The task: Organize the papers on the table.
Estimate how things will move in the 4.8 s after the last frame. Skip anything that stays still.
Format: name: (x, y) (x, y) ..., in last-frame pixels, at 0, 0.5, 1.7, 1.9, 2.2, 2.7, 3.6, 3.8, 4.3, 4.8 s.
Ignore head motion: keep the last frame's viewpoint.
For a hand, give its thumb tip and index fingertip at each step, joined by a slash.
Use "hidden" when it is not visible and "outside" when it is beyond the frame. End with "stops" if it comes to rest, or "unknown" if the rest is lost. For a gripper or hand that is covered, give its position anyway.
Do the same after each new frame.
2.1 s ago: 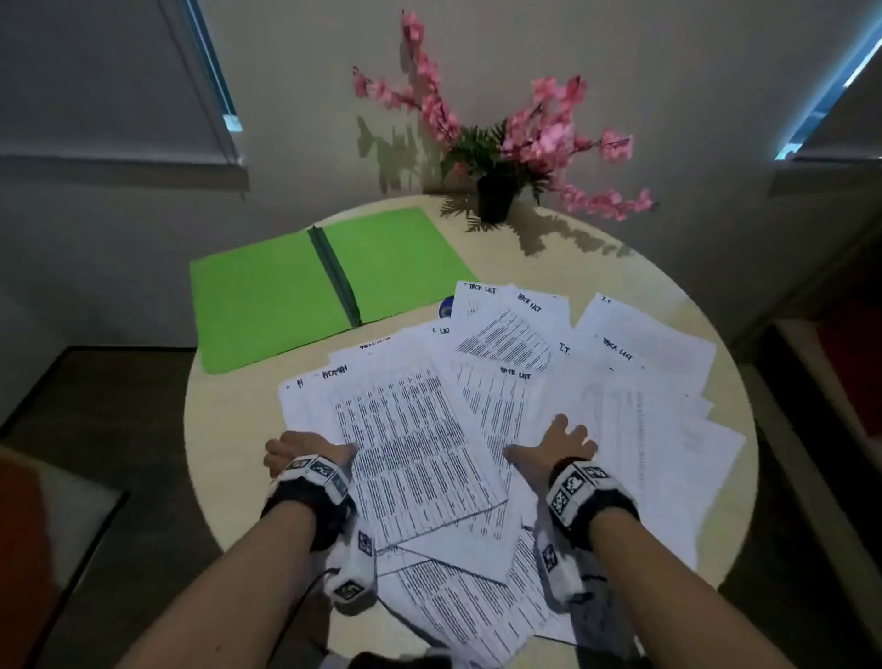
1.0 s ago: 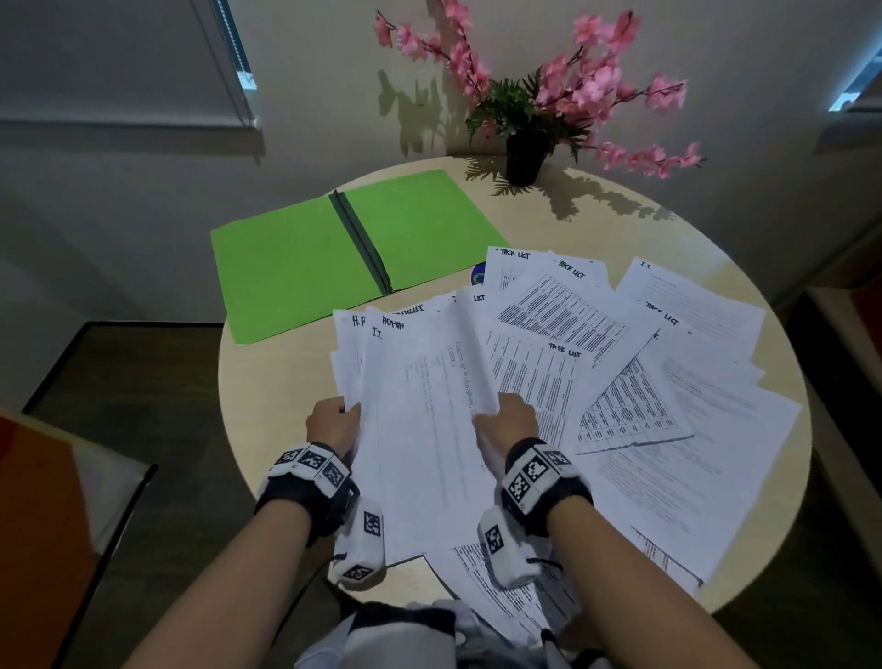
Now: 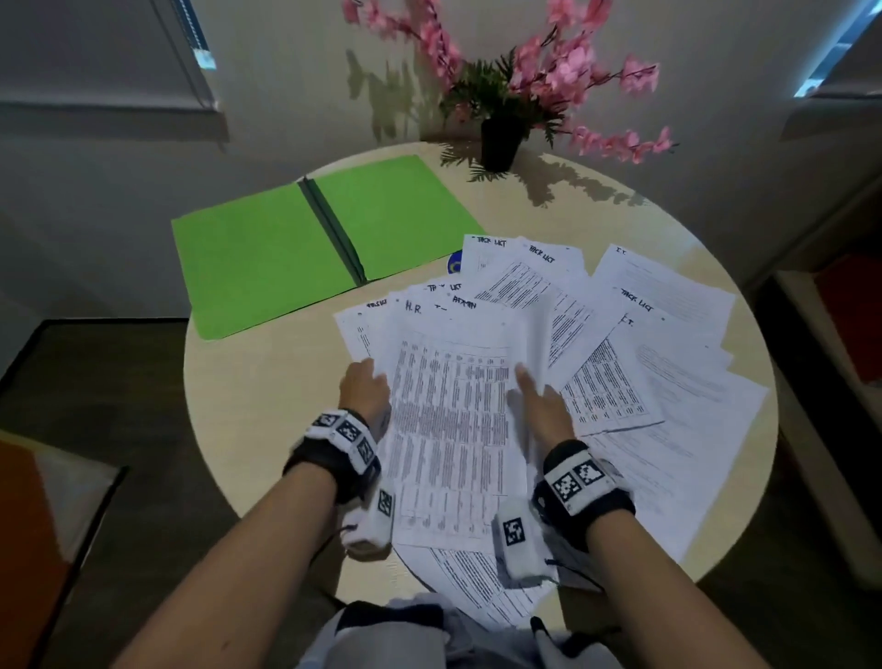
paper stack headed H.R.: (452, 421) (500, 364) (423, 437) (437, 358) (486, 183) (451, 317) (326, 437) (330, 438) (271, 426) (271, 426)
paper stack headed ADMIN: hidden hidden (591, 354) (591, 354) (591, 354) (591, 354) (591, 354) (578, 358) (465, 355) (464, 321)
left hand: (380, 370)/(374, 366) (386, 455)/(347, 448) (377, 360)/(340, 381) (377, 331)/(360, 345) (359, 199)/(365, 184) (413, 313)/(395, 293) (264, 403)/(238, 406) (298, 362)/(249, 327) (391, 351)/(386, 319) (402, 357)/(402, 348)
right hand: (516, 367)/(524, 385) (561, 367)/(570, 373) (476, 408)/(472, 407) (506, 347)/(504, 351) (564, 231)/(590, 210) (497, 301)/(513, 321) (439, 396)/(457, 350) (500, 394)/(528, 356) (457, 347)/(465, 379) (531, 336)/(515, 326)

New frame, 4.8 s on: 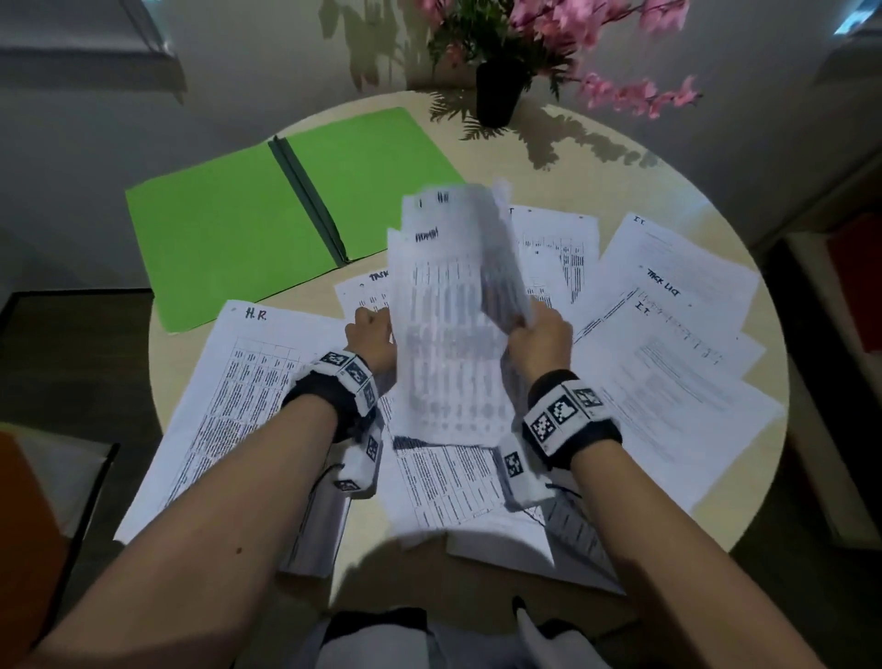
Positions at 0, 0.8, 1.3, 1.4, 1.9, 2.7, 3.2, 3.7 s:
paper stack headed ADMIN: (455, 324) (694, 390) (649, 363) (671, 309) (637, 228) (367, 254) (319, 419) (273, 415)
paper stack headed TASK LIST: hidden hidden hidden hidden hidden hidden (530, 366) (534, 346)
left hand: (390, 347)/(389, 338) (544, 356)/(532, 359) (586, 334)/(601, 343) (591, 296)/(605, 291) (529, 252)/(523, 229) (258, 232)/(271, 250) (254, 401)/(202, 394) (393, 419)/(336, 355)
right hand: (531, 329)/(513, 317) (761, 440)/(757, 429) (665, 399)/(720, 384) (685, 372)/(741, 374) (772, 238)/(793, 232) (432, 315)/(427, 328) (346, 444)/(375, 406) (480, 391)/(511, 362)

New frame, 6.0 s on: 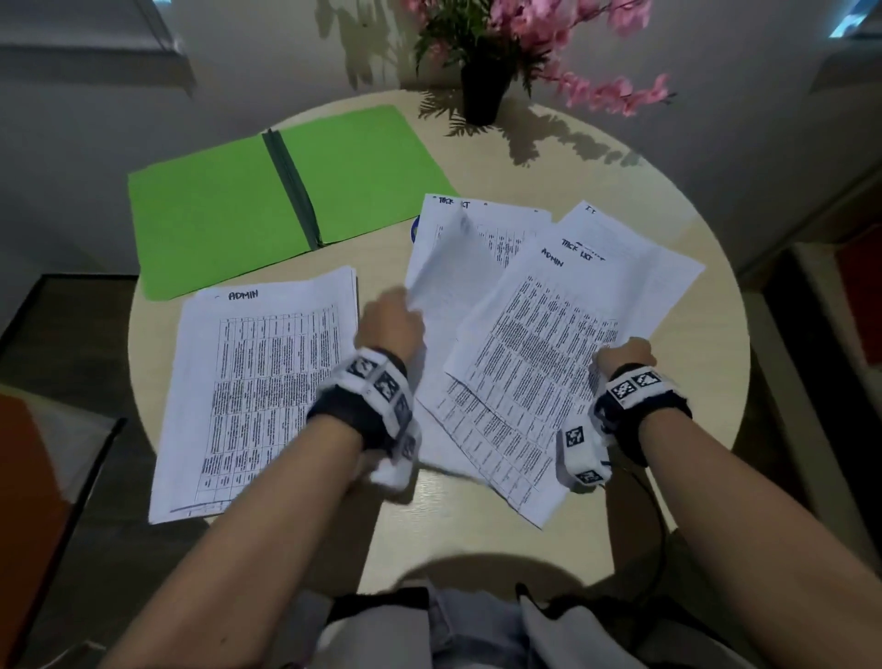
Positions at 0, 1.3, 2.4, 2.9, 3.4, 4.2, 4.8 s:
paper stack headed TASK LIST: (531, 345) (502, 375) (539, 374) (518, 394) (495, 391) (575, 172) (444, 248)
left hand: (412, 310)/(409, 307) (384, 242)/(396, 272) (433, 340)/(412, 320) (388, 178)/(393, 166) (426, 398)/(419, 393) (429, 199)/(428, 177) (353, 211)/(376, 230)
right hand: (600, 351)/(615, 357) (568, 348)/(557, 324) (606, 340)/(606, 340) (592, 371)/(607, 354) (563, 319)/(551, 357) (615, 229)/(669, 212) (563, 181)/(557, 197)

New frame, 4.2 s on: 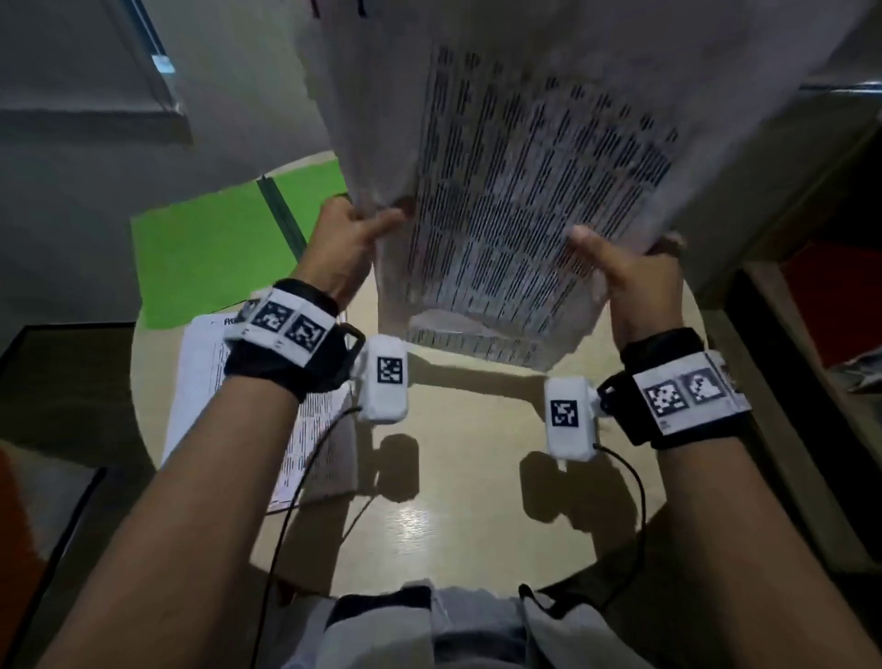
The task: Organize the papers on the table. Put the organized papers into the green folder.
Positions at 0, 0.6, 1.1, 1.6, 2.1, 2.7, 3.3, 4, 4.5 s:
green folder: (248, 237) (248, 237) (248, 237) (248, 237) (248, 237) (248, 237) (277, 221) (343, 326) (355, 333)
paper stack headed TASK LIST: (531, 179) (435, 245) (272, 399) (342, 304) (425, 309) (430, 262) (412, 210) (446, 300) (437, 327)
left hand: (416, 212)/(414, 196) (351, 226)/(371, 242) (180, 357)/(185, 362) (258, 305)/(270, 287) (391, 281)/(377, 268) (378, 274)/(374, 281) (327, 273)/(314, 275) (355, 363)/(344, 372) (362, 347)/(361, 339)
right hand: (569, 227)/(609, 210) (523, 189)/(519, 200) (327, 403)/(343, 401) (398, 329)/(401, 308) (478, 292)/(480, 298) (465, 313)/(464, 316) (462, 246)/(466, 254) (495, 331)/(503, 334) (483, 354)/(495, 358)

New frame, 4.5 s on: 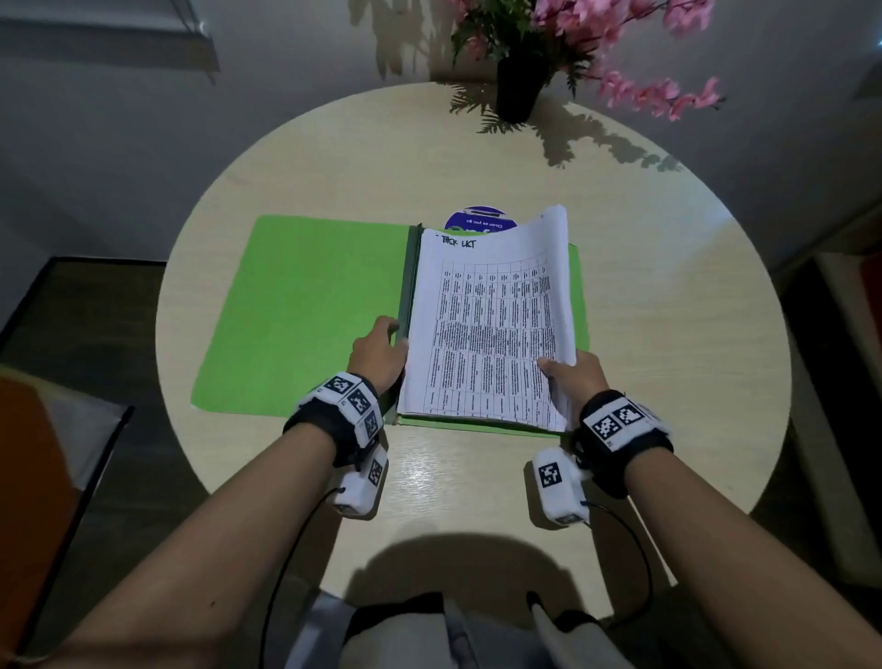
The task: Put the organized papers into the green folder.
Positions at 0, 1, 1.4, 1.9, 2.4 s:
green folder: (397, 321) (392, 318) (481, 290) (494, 332) (459, 175)
paper stack headed TASK LIST: (489, 324) (492, 322) (522, 390) hidden hidden
left hand: (405, 339)/(402, 327) (197, 262)/(199, 299) (430, 321)/(432, 311) (423, 375)/(402, 327) (379, 253)/(381, 276)
right hand: (538, 359)/(554, 367) (409, 390)/(415, 344) (559, 356)/(551, 366) (561, 372)/(594, 376) (549, 193)/(540, 207)

